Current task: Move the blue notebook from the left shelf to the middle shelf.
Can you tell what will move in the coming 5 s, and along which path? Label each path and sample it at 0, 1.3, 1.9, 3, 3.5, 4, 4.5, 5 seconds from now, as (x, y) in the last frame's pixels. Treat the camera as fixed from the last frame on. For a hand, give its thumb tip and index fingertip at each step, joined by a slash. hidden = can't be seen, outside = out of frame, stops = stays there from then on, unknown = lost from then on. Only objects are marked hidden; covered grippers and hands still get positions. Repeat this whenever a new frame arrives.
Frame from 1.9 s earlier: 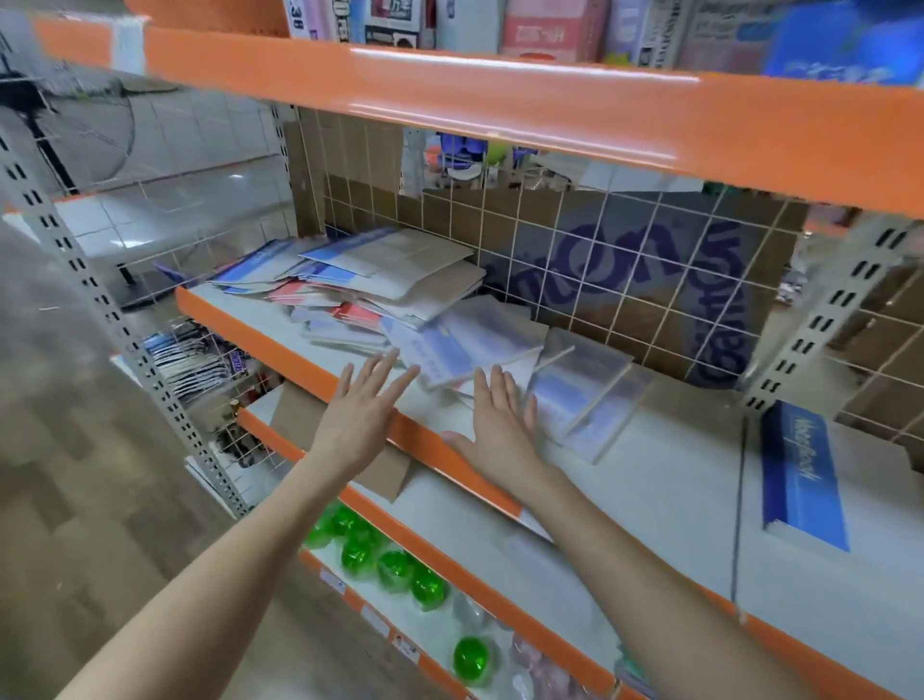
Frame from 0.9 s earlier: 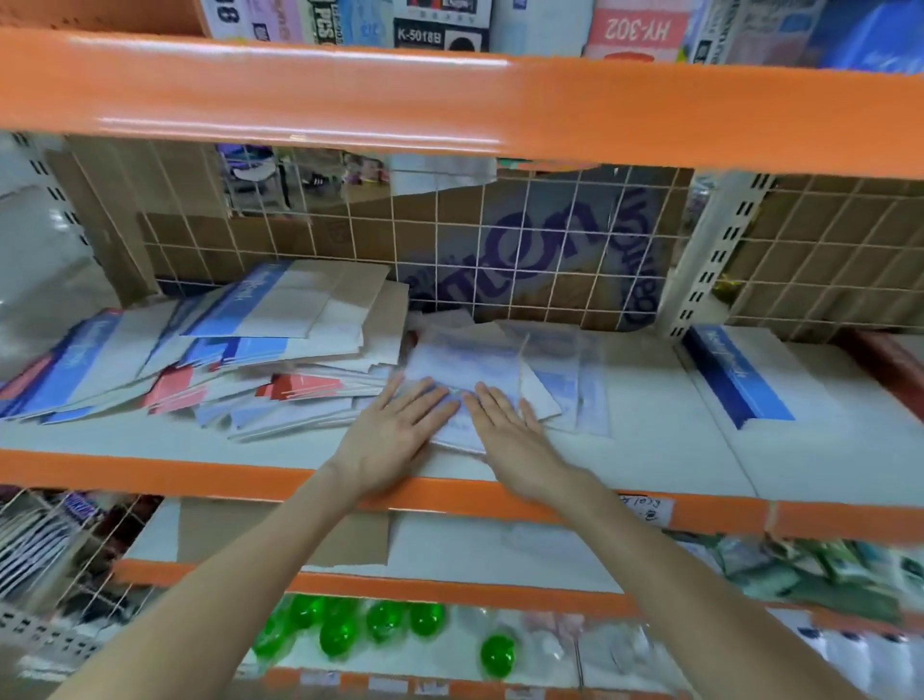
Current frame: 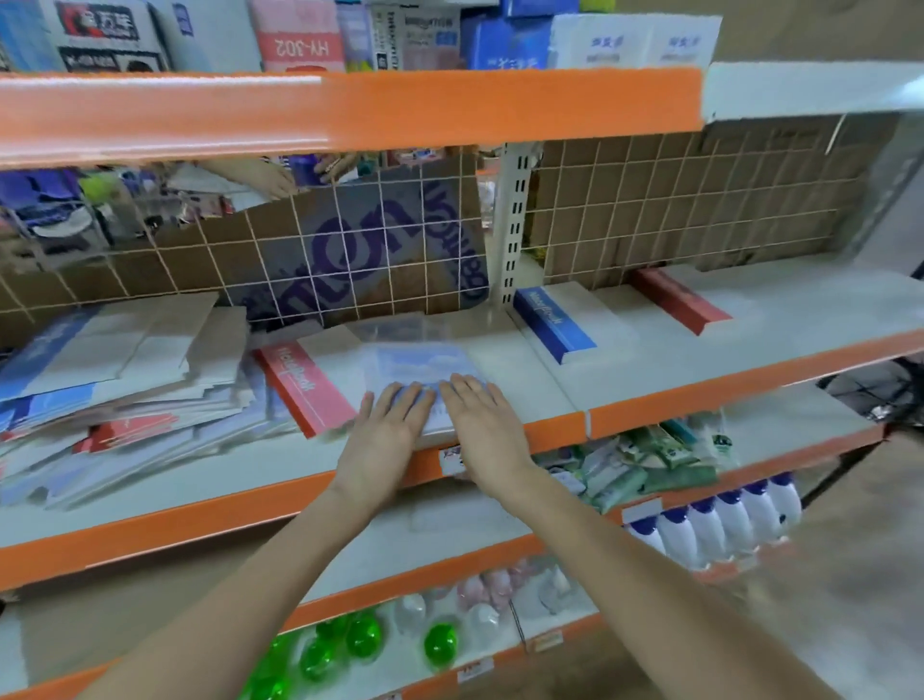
pale lavender Fine Day notebook: (419, 381) (825, 296) (804, 291) (801, 285) (800, 285) (791, 283) stops
left hand: (401, 427)/(428, 374) (836, 319)/(847, 293) (823, 315)/(794, 293) (832, 306)/(798, 301) (833, 305)/(796, 300) (827, 304)/(793, 294) (649, 383)/(610, 357) (409, 472)/(357, 441)
right hand: (464, 422)/(443, 366) (875, 322)/(847, 291) (844, 317)/(817, 291) (837, 307)/(821, 285) (843, 307)/(823, 285) (840, 291)/(823, 267) (687, 349)/(661, 313) (480, 416)/(459, 364)

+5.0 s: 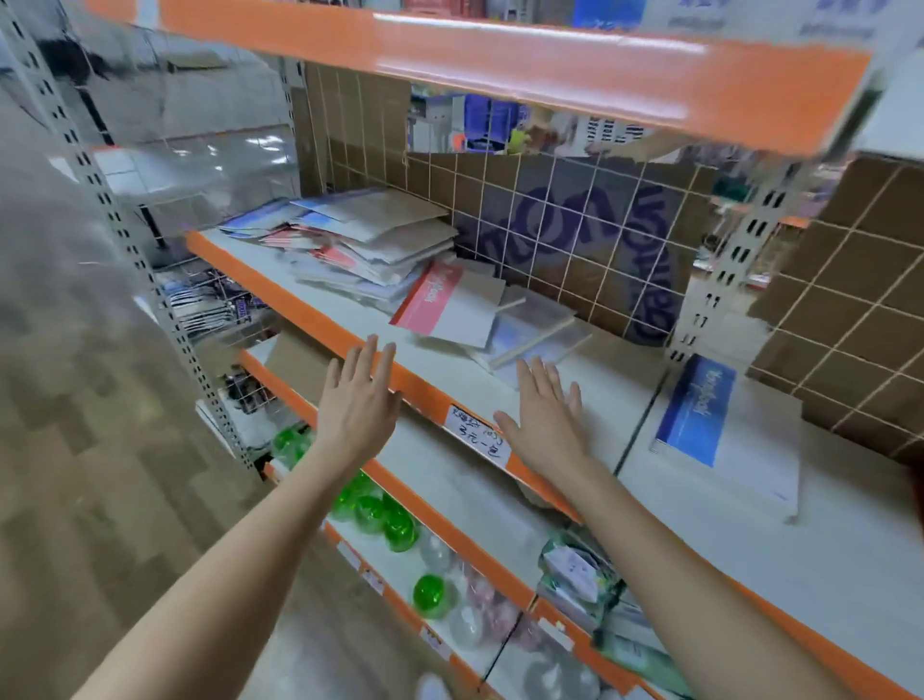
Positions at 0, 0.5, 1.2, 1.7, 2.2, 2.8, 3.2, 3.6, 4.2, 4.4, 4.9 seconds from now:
red and white notebook: (450, 300) (452, 301) (573, 420) outside outside outside outside outside outside stops
left hand: (401, 386)/(387, 337) (426, 334)/(438, 297) (513, 423)/(569, 401) (861, 628)/outside outside outside outside outside outside outside outside
right hand: (497, 406)/(523, 354) (470, 349)/(474, 299) (589, 512)/(616, 434) outside outside outside outside outside outside outside outside

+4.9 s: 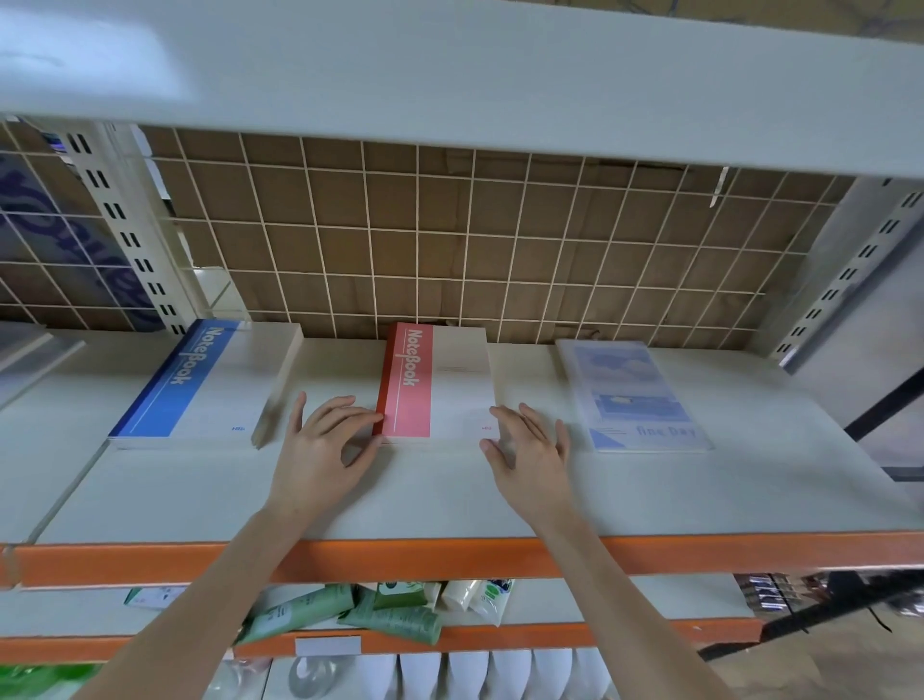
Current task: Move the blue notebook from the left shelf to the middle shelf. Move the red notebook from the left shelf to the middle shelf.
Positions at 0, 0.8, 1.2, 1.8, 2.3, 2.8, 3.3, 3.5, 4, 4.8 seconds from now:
blue and white notebook: outside outside outside outside outside outside outside outside outside (214, 386)
left hand: (384, 424)/(373, 425) outside outside outside outside outside outside outside outside (93, 448)/(141, 429)
right hand: (487, 436)/(493, 405) (127, 550)/(132, 458) outside outside outside outside outside outside outside (218, 451)/(238, 398)

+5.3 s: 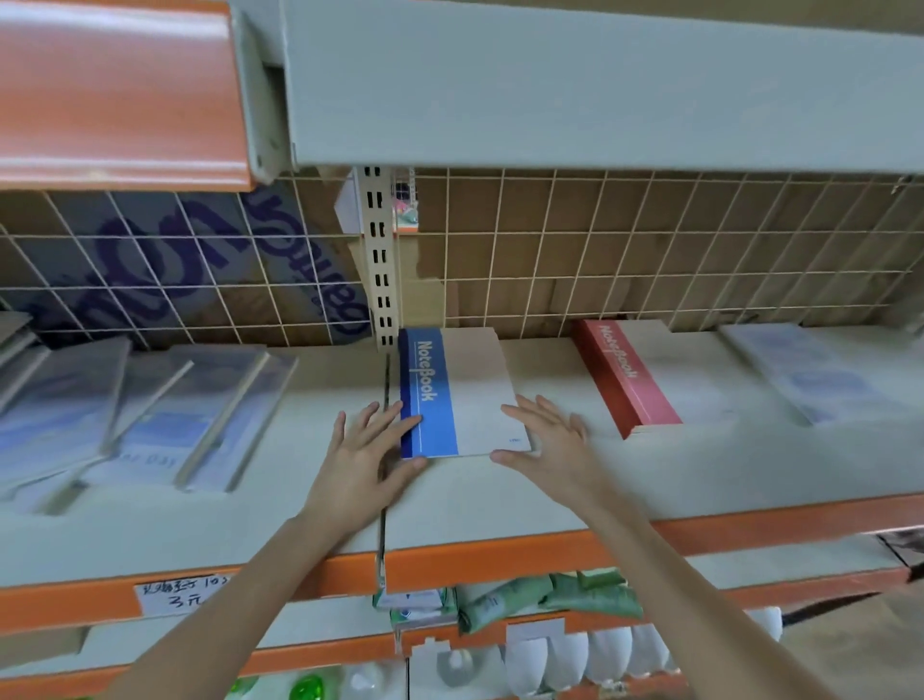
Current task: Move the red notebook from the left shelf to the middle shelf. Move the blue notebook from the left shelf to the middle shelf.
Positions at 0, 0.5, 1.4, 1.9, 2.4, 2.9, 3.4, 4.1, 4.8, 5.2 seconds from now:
blue and white notebook: outside outside outside outside outside outside outside outside (445, 433) (455, 384)
left hand: (426, 460)/(417, 409) (409, 446)/(404, 423) (368, 453)/(345, 394) outside outside outside outside outside (352, 500)/(411, 475) (429, 446)/(444, 403)
right hand: (490, 449)/(502, 399) (497, 436)/(511, 400) (482, 444)/(505, 378) (63, 521)/(99, 413) outside outside outside outside (500, 507)/(456, 452) (489, 433)/(472, 401)

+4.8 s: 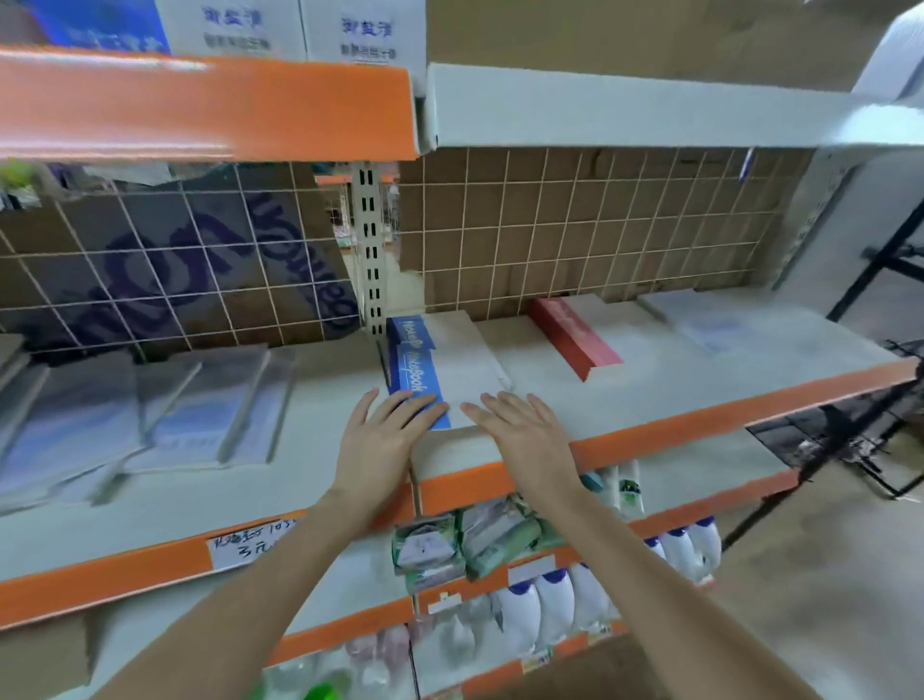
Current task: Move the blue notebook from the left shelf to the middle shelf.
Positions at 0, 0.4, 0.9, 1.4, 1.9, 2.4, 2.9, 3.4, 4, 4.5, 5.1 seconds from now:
blue and white notebook: (450, 384) (446, 352) (451, 350) (451, 351) (450, 352) (449, 355) (440, 347) stops
left hand: (392, 434)/(432, 414) (437, 398)/(441, 368) (439, 384)/(417, 385) (435, 386)/(411, 389) (430, 399)/(404, 377) (406, 398)/(396, 391) (367, 408)/(339, 369) outside outside outside outside
right hand: (504, 430)/(464, 393) (481, 386)/(462, 364) (488, 389)/(489, 360) (488, 386)/(489, 355) (488, 387)/(487, 358) (489, 387)/(489, 357) (459, 394)/(468, 334) (4, 532)/(31, 431) outside outside outside

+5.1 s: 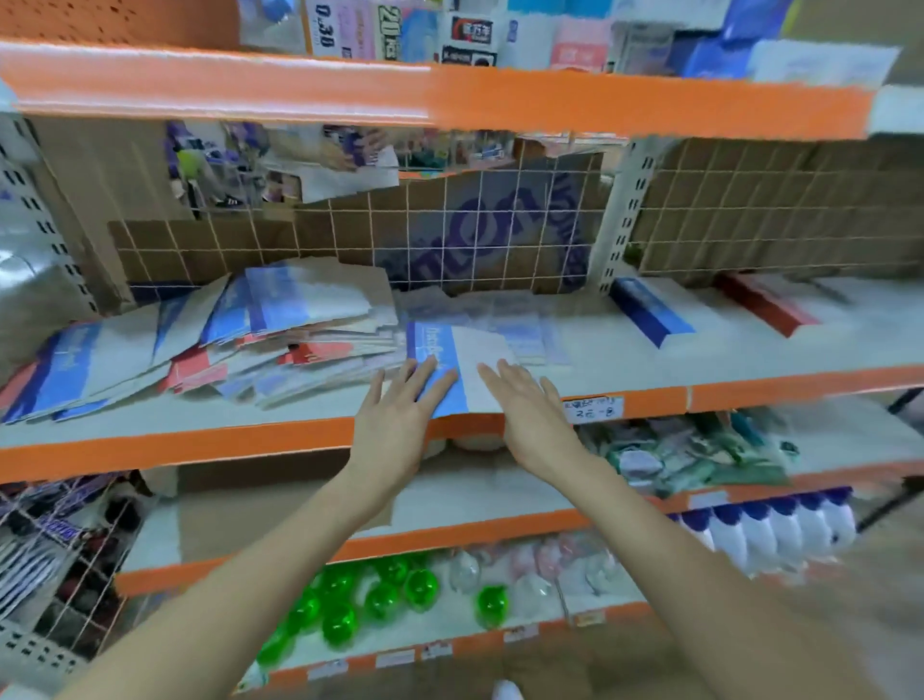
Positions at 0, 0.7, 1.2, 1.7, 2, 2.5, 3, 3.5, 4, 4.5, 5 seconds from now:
blue and white notebook: (462, 368) (716, 360) (692, 328) (670, 316) (673, 314) (659, 312) (659, 314) (654, 310) (654, 310) hidden hidden
left hand: (416, 409)/(449, 353) (707, 395)/(740, 350) (675, 343)/(703, 307) (709, 335)/(672, 310) (725, 328)/(666, 316) (678, 334)/(656, 321) (690, 329)/(655, 325) (682, 320)/(641, 300) (422, 384)/(367, 355) (308, 325)/(270, 284) (315, 336)/(297, 292)
right hand: (518, 415)/(485, 352) (797, 406)/(770, 352) (754, 350)/(726, 315) (706, 346)/(697, 312) (723, 340)/(716, 309) (716, 334)/(713, 313) (717, 335)/(710, 314) (708, 319)/(702, 283) (488, 361)/(474, 313) (327, 326)/(330, 267) (324, 340)/(325, 290)

